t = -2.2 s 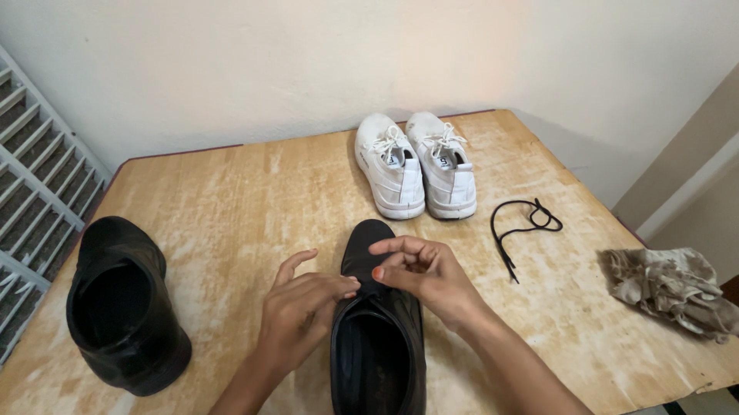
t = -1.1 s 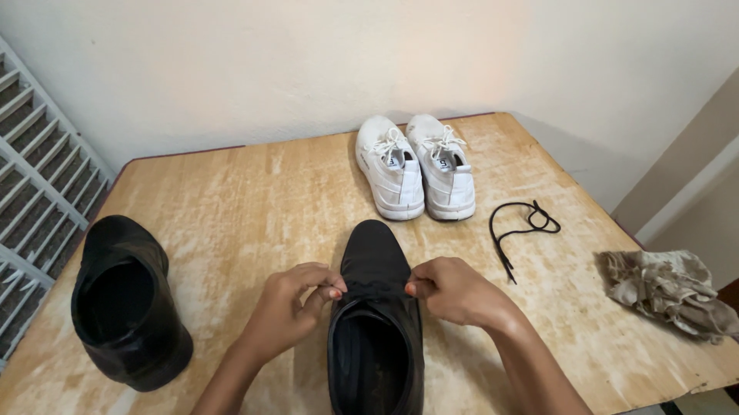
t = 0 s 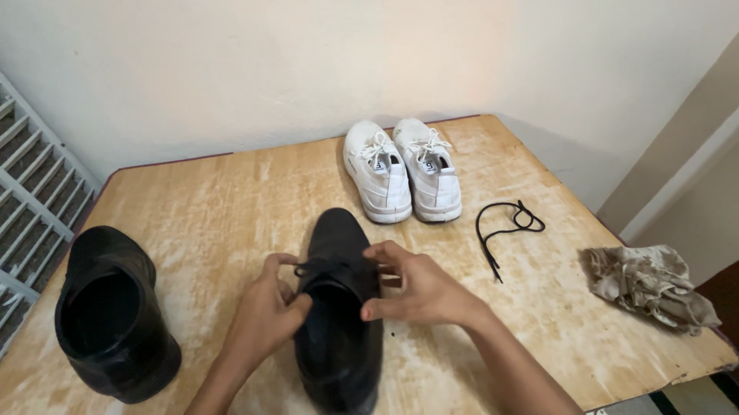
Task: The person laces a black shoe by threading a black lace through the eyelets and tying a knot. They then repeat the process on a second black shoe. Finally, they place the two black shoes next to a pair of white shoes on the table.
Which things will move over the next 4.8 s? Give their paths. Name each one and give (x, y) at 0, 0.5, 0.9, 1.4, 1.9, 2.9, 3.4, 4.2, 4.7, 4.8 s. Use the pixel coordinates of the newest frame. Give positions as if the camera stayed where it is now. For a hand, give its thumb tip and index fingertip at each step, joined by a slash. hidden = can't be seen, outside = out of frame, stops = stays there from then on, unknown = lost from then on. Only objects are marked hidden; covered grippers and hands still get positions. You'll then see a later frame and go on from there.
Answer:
black leather shoe: (339, 309) (316, 268) (323, 211) (329, 184) stops
black leather shoe: (113, 314) (113, 314) (113, 314) (132, 319) (280, 317) (272, 318) (290, 347) stops
black shoelace: (508, 229) (508, 229) (508, 229) (508, 229) (527, 222) (472, 242) (472, 250) (466, 271) stops
black shoelace: (328, 269) (304, 227) (311, 175) (316, 148) stops
left hand: (305, 298)/(293, 262) (271, 252)/(257, 249) (213, 269)/(184, 261) (203, 288)/(177, 269) (341, 300)/(322, 322) (275, 252)/(274, 240) (305, 279)/(314, 280) (306, 325)/(330, 294) stops
right hand: (362, 321)/(364, 252) (331, 341)/(319, 294) (334, 262)/(324, 218) (362, 232)/(364, 190) (495, 249)/(500, 246) (393, 242)/(389, 231) (374, 262)/(369, 255) (359, 324)/(363, 322) stops

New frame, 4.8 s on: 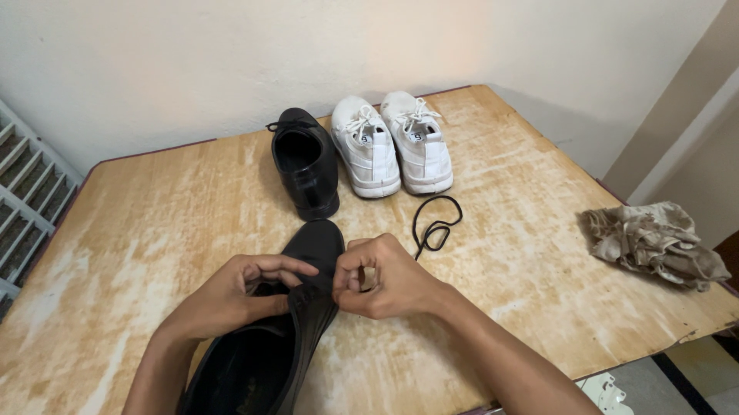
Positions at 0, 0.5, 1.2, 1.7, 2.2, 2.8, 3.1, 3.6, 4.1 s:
black leather shoe: (270, 330) (271, 331) (271, 330) (269, 328) (268, 315) (290, 317) stops
black shoelace: (434, 231) (431, 235) (433, 235) (431, 234) (354, 239) (396, 230) (267, 257) (338, 256) (353, 292)
left hand: (292, 307)/(313, 277) (296, 307)/(314, 277) (295, 310)/(309, 272) (298, 298)/(297, 268) (275, 255)/(253, 234) (271, 239)/(234, 224) (100, 220)/(90, 224) (108, 207)/(85, 210) (285, 242)/(274, 224)
right hand: (343, 299)/(345, 296) (326, 307)/(328, 304) (322, 301)/(318, 290) (328, 299)/(318, 285) (364, 240)/(362, 240) (352, 260)/(342, 253) (362, 261)/(350, 255) (497, 155)/(503, 141) (356, 228)/(348, 208)

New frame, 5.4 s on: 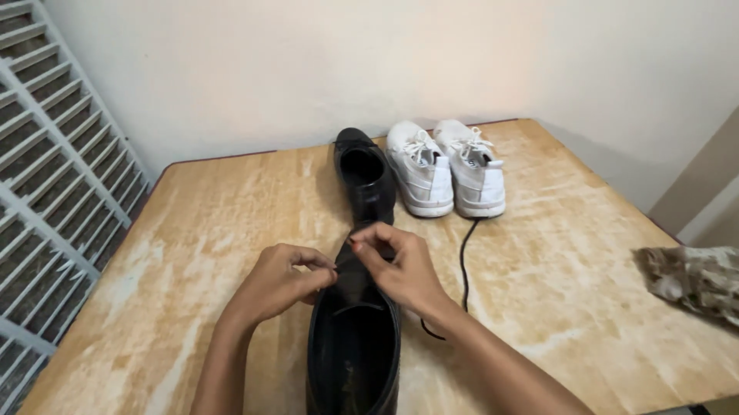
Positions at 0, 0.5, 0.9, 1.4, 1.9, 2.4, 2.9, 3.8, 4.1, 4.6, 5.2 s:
black leather shoe: (354, 326) (353, 326) (351, 327) (351, 323) (356, 325) (362, 318) (360, 312) stops
black shoelace: (464, 295) (466, 284) (466, 290) (466, 291) (466, 294) (422, 320) (422, 314) (422, 306) (404, 290) (394, 281) (392, 279)
left hand: (329, 273)/(332, 274) (315, 259)/(326, 268) (316, 258)/(324, 269) (315, 259)/(320, 271) (317, 279)/(325, 274) (270, 232)/(280, 228) (286, 227)/(288, 226) (326, 277)/(330, 275) (307, 246)/(309, 255) (255, 219)/(267, 228) (259, 221)/(269, 229)
right hand: (358, 248)/(355, 243) (349, 283)/(344, 281) (342, 280)/(341, 278) (338, 276)/(336, 273) (338, 277)/(344, 261) (351, 274)/(345, 266) (356, 258)/(349, 259) (413, 291)/(410, 290) (414, 290)/(411, 294) (422, 295)/(412, 292) (491, 237)/(478, 218)

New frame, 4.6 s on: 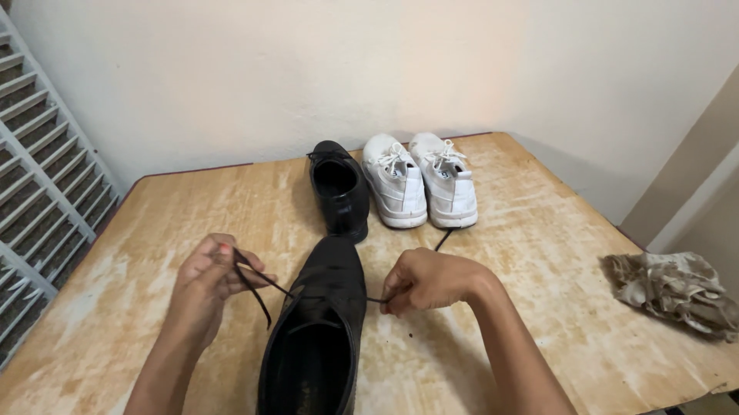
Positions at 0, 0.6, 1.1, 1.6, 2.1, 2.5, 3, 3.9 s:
black shoelace: (367, 300) (366, 297) (366, 299) (410, 279) (409, 280) (359, 302) (322, 292) (328, 295)
left hand: (224, 241)/(238, 249) (229, 242)/(239, 250) (265, 261)/(269, 262) (303, 277)/(306, 270) (309, 278)/(313, 269) (274, 260)/(281, 254) (299, 266)/(303, 250) (316, 282)/(311, 245)
right hand: (395, 313)/(386, 310) (465, 252)/(452, 233) (352, 242)/(352, 235) (305, 305)/(305, 277) (316, 288)/(316, 286) (342, 254)/(343, 263) (317, 287)/(314, 255) (333, 282)/(328, 270)

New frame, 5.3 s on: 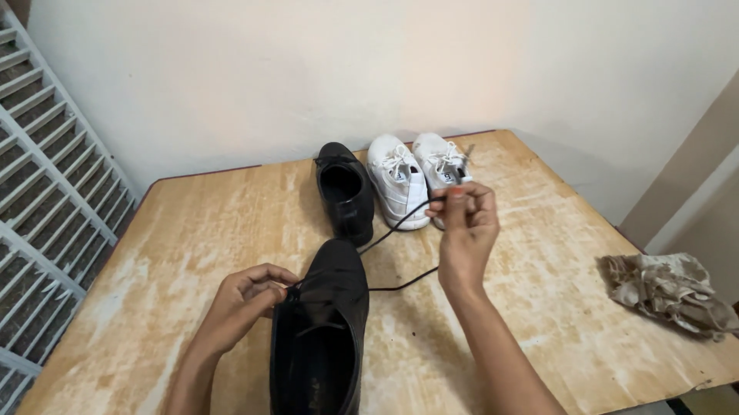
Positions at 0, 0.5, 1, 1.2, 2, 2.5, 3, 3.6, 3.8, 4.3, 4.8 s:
black leather shoe: (321, 331) (321, 331) (321, 331) (321, 331) (328, 317) (329, 319) stops
black shoelace: (372, 246) (364, 290) (317, 281) (294, 271) (344, 295) (345, 296) (347, 296) (347, 296) (345, 297) (344, 297) (351, 298)
left hand: (281, 288)/(292, 281) (296, 287)/(299, 261) (289, 257)/(293, 260) (123, 210)/(126, 210) (322, 310)/(328, 295) (329, 311)/(329, 300) (332, 312)/(330, 304) (336, 316)/(331, 302) (333, 314)/(327, 301) (327, 315)/(331, 296) (342, 308)/(340, 303)
right hand: (456, 188)/(454, 189) (347, 250)/(342, 241) (324, 266)/(321, 255) (345, 259)/(334, 256) (373, 300)/(344, 291) (370, 303)/(344, 292) (377, 301)/(349, 292) (373, 303)/(349, 294) (371, 304)/(347, 294) (373, 302)/(346, 295) (383, 299)/(359, 294)

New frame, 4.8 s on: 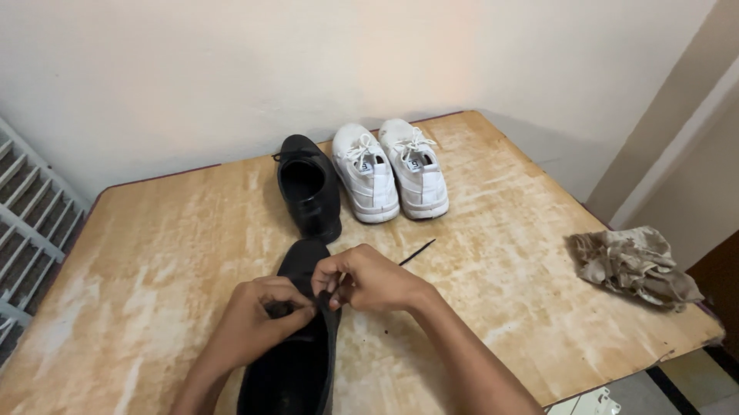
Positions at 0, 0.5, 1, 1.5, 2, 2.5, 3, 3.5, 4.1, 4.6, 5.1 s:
black leather shoe: (292, 333) (294, 345) (297, 351) (292, 355) (289, 347) (292, 337) (294, 333) (297, 338) stops
black shoelace: (320, 302) (327, 308) (323, 316) (321, 314) (318, 308) (320, 306) (328, 309) (343, 299) (385, 264) (398, 262) (395, 278)
left hand: (310, 314)/(308, 309) (319, 318)/(317, 311) (315, 328)/(316, 318) (315, 327)/(316, 317) (312, 325)/(305, 317) (315, 319)/(311, 312) (313, 322)/(308, 313) (314, 323)/(308, 309) (295, 276)/(302, 281) (311, 315)/(309, 302) (303, 320)/(299, 296)
right hand: (353, 300)/(326, 298) (347, 299)/(336, 297) (343, 302)/(344, 302) (339, 306)/(333, 304) (334, 313)/(318, 302) (338, 310)/(321, 302) (340, 318)/(331, 308) (357, 288)/(343, 287) (474, 190)/(483, 193) (519, 183)/(525, 190) (450, 236)/(461, 227)

